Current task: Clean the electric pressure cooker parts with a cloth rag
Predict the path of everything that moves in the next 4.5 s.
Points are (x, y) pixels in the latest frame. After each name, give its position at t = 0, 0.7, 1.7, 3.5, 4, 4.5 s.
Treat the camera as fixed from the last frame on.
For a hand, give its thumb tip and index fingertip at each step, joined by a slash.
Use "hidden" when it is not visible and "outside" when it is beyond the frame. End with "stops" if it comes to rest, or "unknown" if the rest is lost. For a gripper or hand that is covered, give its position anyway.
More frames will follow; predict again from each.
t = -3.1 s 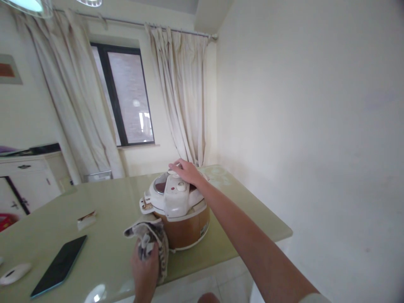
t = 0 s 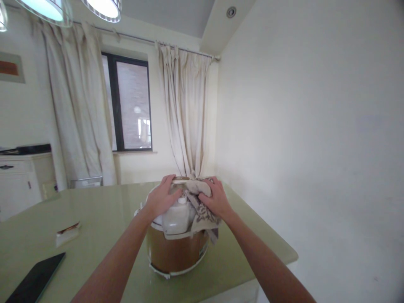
patterned cloth rag: (202, 207) (201, 203) (210, 227) (198, 208) (206, 193) (201, 205)
right hand: (198, 195)/(197, 188) (194, 205)/(196, 189) (204, 239)/(201, 221) (197, 207)/(195, 196) (200, 179)/(198, 181) (197, 201)/(193, 191)

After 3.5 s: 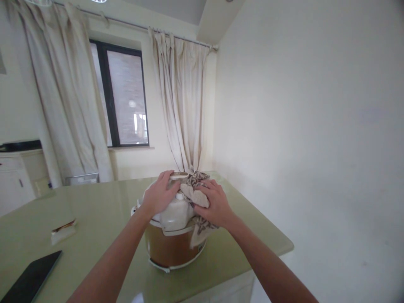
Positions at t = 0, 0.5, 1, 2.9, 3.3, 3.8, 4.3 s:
patterned cloth rag: (197, 202) (205, 187) (200, 199) (199, 177) (199, 192) (194, 173) (203, 198)
left hand: (178, 180)/(175, 171) (175, 179)/(174, 171) (176, 179)/(174, 171) (186, 190)/(174, 169) (184, 185)/(173, 170) (185, 184)/(174, 170) (182, 182)/(174, 170)
right hand: (195, 201)/(193, 191) (198, 174)/(196, 176) (196, 195)/(192, 186) (194, 170)/(195, 169) (191, 206)/(190, 176) (186, 171)/(188, 165) (192, 191)/(195, 177)

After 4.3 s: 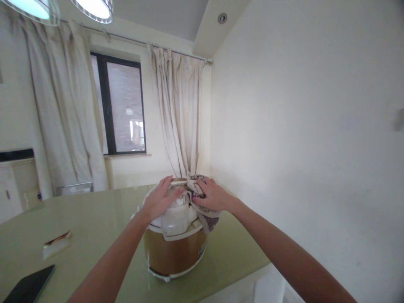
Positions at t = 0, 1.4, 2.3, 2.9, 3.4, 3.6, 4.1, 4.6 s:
patterned cloth rag: (202, 204) (189, 175) (204, 205) (195, 183) (201, 191) (204, 195) (201, 197) (202, 186)
left hand: (182, 188)/(173, 177) (183, 202)/(184, 193) (178, 176)/(177, 178) (179, 184)/(177, 178) stops
right hand: (191, 197)/(194, 183) (187, 177)/(189, 173) (191, 194)/(194, 181) (187, 178)/(190, 175) (194, 182)/(196, 178) (205, 187)/(201, 182) (192, 184)/(193, 178) (194, 176)/(194, 181)

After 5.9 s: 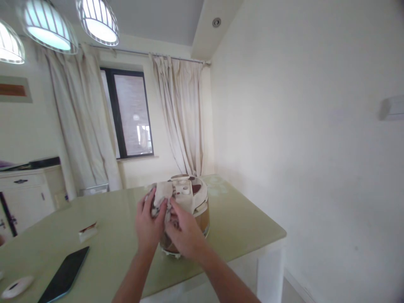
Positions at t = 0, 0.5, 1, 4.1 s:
patterned cloth rag: (162, 202) (139, 227) (130, 246) (130, 246)
pressure cooker lid: (184, 194) (181, 197) (180, 197) (194, 229)
left hand: (164, 201)/(155, 189) (143, 200)/(141, 203) (150, 206)/(149, 200) (167, 229)/(168, 232)
right hand: (167, 221)/(162, 201) (169, 184)/(174, 177) (169, 184)/(175, 179) (222, 211)/(215, 216)

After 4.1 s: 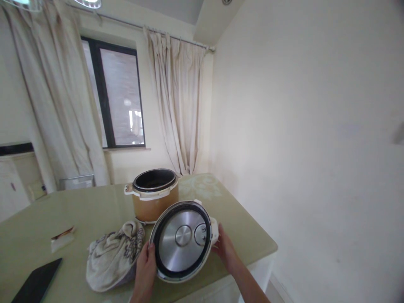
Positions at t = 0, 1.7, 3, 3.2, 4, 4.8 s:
patterned cloth rag: (114, 256) (183, 235) (172, 226) (177, 232) (179, 234) (170, 230)
pressure cooker lid: (183, 241) (187, 237) (184, 232) stops
left hand: (154, 240)/(155, 240) (165, 228)/(161, 223) (162, 240)/(156, 231) unknown
right hand: (216, 225)/(206, 227) (181, 257)/(182, 236) (154, 250)/(159, 222) (163, 275)/(165, 237) (166, 247)/(168, 225) (163, 240)/(163, 221)

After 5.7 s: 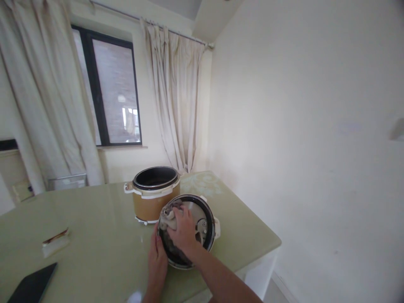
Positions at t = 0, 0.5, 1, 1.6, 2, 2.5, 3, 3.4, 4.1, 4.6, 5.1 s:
patterned cloth rag: (172, 221) (183, 239) (169, 233) (188, 211) (174, 246) (183, 223) (191, 238) (171, 226) (185, 221) (186, 230) (192, 222)
left hand: (157, 236)/(157, 225) (159, 236)/(160, 225) (156, 237)/(155, 226) (159, 237)/(159, 225) (157, 239)/(156, 226) (157, 239)/(156, 226) (156, 238)/(155, 226) (157, 238)/(157, 226) (157, 237)/(156, 225) (185, 242)/(182, 222) (199, 239)/(202, 225)
right hand: (170, 228)/(173, 211) (190, 260)/(187, 233) (167, 250)/(168, 228) (190, 212)/(187, 197) (179, 253)/(172, 241) (181, 214)/(178, 203) (197, 230)/(190, 226) (174, 221)/(168, 213) (182, 212)/(182, 198) (209, 219)/(210, 211) (211, 220)/(202, 222)

